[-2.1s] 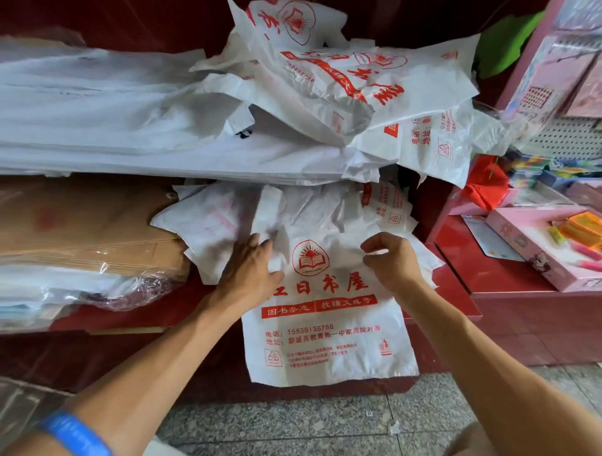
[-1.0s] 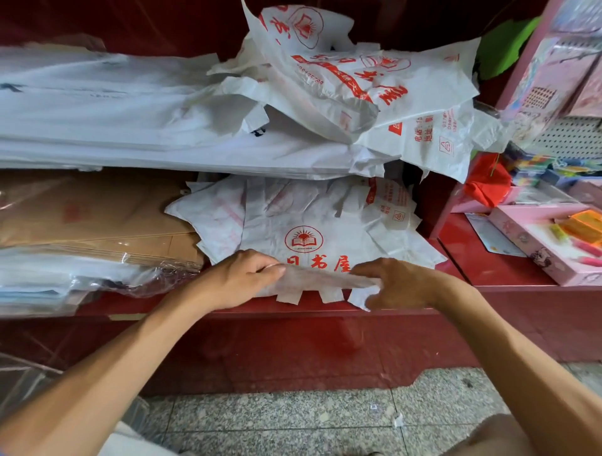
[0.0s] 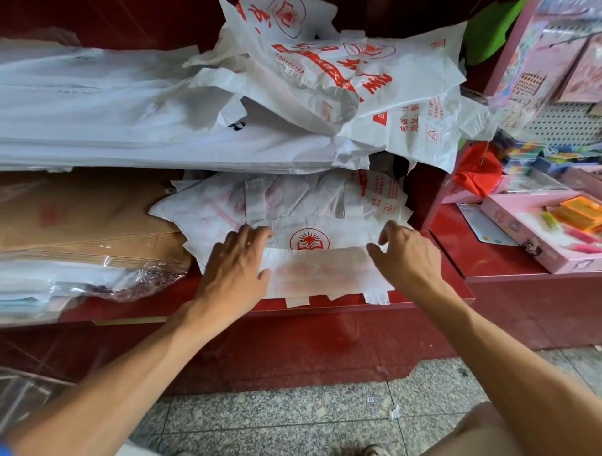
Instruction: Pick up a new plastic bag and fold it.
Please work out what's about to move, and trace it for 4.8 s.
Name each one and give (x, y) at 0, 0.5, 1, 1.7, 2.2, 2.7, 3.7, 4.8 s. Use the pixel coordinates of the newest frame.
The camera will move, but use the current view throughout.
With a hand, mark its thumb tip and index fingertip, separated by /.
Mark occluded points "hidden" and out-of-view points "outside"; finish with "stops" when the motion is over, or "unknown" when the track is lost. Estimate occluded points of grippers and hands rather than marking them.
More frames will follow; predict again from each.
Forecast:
white plastic bag with red print: (313, 249) (308, 248) (308, 241) (319, 250) (316, 262) (311, 262) (312, 253) (320, 266)
left hand: (265, 270)/(266, 235) (305, 297)/(295, 252) (284, 267)/(296, 248) (256, 259)/(251, 267) (263, 260)/(254, 242) (289, 279)/(287, 242) (256, 249)/(247, 241) (270, 235)/(270, 241)
right hand: (371, 240)/(384, 241) (325, 292)/(319, 257) (366, 279)/(338, 251) (373, 257)/(380, 259) (377, 241)/(387, 234) (332, 286)/(336, 245) (374, 255)/(377, 246) (379, 230)/(373, 235)

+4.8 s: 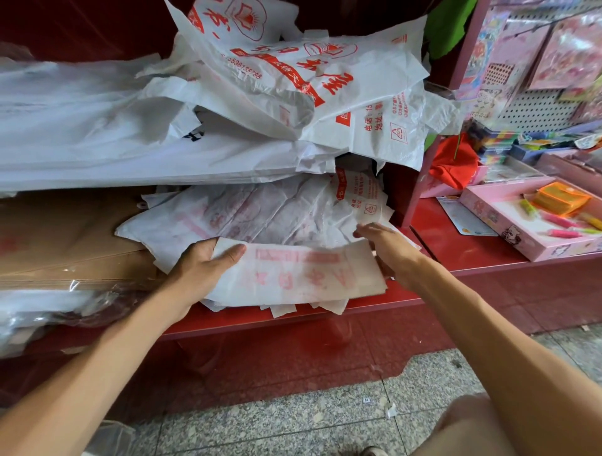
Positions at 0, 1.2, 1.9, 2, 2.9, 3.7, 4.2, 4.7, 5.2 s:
white plastic bag with red print: (299, 273) (294, 245) (295, 258) (295, 259) (295, 260) (299, 269) (295, 274) (295, 275) (295, 293)
left hand: (244, 245)/(246, 251) (277, 270)/(281, 291) (283, 281)/(270, 301) (281, 275)/(269, 301) (287, 292)/(287, 262) (296, 297)/(292, 249) (295, 297)/(291, 271) (280, 273)/(274, 266) (280, 272)/(278, 276)
right hand: (357, 231)/(351, 237) (297, 285)/(286, 263) (321, 271)/(338, 279) (324, 272)/(340, 280) (317, 279)/(307, 264) (323, 262)/(314, 252) (316, 289)/(302, 270) (305, 265)/(313, 254) (304, 283)/(303, 279)

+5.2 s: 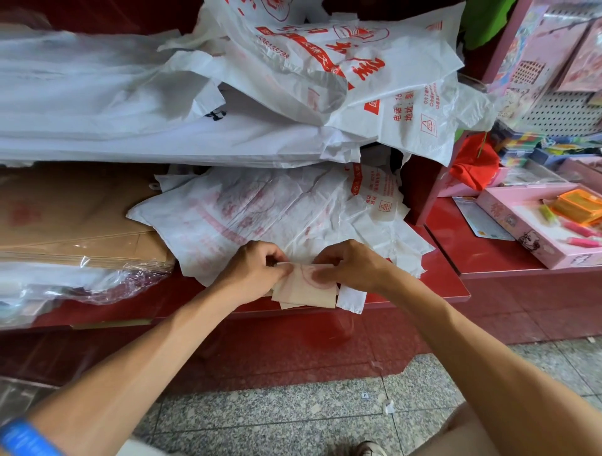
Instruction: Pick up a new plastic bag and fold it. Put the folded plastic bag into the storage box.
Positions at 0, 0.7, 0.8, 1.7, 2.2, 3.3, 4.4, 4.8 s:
white plastic bag with red print: (306, 285) (272, 246) (230, 250) hidden hidden hidden hidden hidden
left hand: (291, 263)/(289, 267) (252, 239)/(250, 233) (217, 243)/(216, 239) unknown
right hand: (315, 275)/(314, 271) (278, 255)/(281, 255) (241, 258)/(246, 259) unknown

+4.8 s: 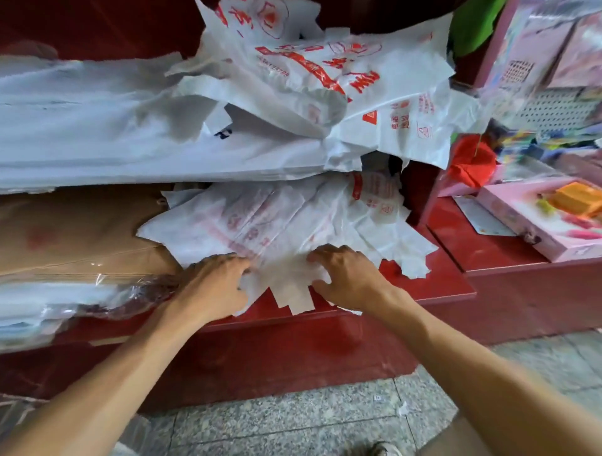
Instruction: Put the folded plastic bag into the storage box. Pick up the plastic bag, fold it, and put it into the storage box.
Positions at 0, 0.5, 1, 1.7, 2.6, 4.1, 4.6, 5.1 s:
white plastic bag with red print: (240, 226) (242, 230) (233, 239) (257, 267) (259, 269) (290, 270) (307, 281) (319, 281)
left hand: (248, 288)/(256, 265) (244, 266)/(248, 274) (269, 290)/(278, 267) (254, 228)/(268, 235) (264, 227)/(264, 232) (246, 253)/(249, 248) (265, 271)/(261, 245) (266, 259)/(257, 210)
right hand: (314, 278)/(308, 255) (310, 266)/(306, 252) (321, 277)/(317, 263) (326, 231)/(333, 227) (303, 255)/(308, 269) (338, 240)/(343, 225) (370, 270)/(380, 242) (377, 268)/(374, 248)

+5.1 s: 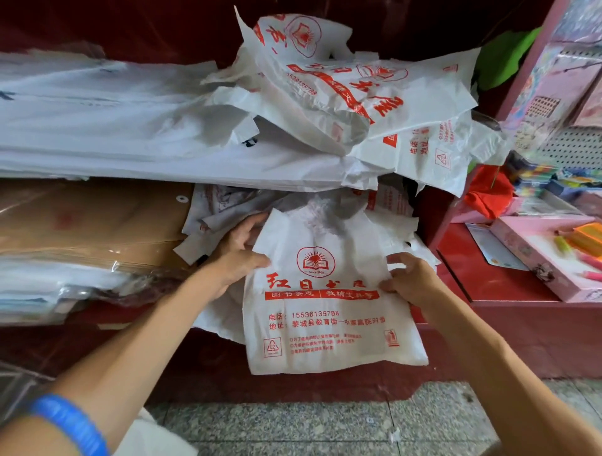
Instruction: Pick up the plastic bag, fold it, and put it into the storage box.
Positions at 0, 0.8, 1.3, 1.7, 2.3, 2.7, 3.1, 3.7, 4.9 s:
white plastic bag with red print: (325, 291) (325, 296) (306, 252) (313, 249) (312, 263) (313, 263) (311, 264) (311, 265) (324, 283)
left hand: (276, 264)/(273, 216) (315, 280)/(318, 270) (312, 313)/(321, 276) (277, 286)/(260, 298) (249, 286)/(236, 292) (241, 287)/(229, 296) (298, 299)/(309, 287) (305, 313)/(299, 268) (259, 289)/(253, 271)
right hand: (383, 286)/(383, 266) (384, 280)/(386, 264) (346, 334)/(333, 294) (372, 274)/(375, 285) (371, 287)/(386, 300) (372, 273)/(382, 286) (376, 276)/(384, 278) (337, 309)/(342, 265) (400, 273)/(408, 272)

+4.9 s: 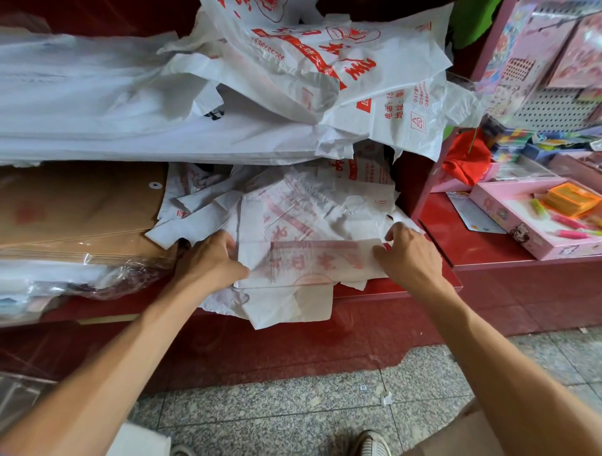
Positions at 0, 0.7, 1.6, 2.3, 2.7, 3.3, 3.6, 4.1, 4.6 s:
white plastic bag with red print: (309, 260) (310, 262) (317, 239) (313, 243) (317, 250) (319, 241) (318, 244) (312, 250) (306, 249)
left hand: (243, 271)/(235, 254) (265, 278)/(278, 240) (250, 233)/(243, 221) (257, 236)/(256, 230) (251, 238)/(256, 233) (302, 294)/(312, 276) (293, 285)/(301, 273) (296, 270)/(295, 272) (311, 286)/(298, 262)
right hand: (383, 245)/(391, 243) (366, 275)/(350, 241) (376, 231)/(375, 229) (379, 244)/(372, 234) (377, 249)/(372, 243) (335, 266)/(333, 241) (326, 290)/(307, 268) (336, 260)/(343, 269) (321, 272)/(320, 262)

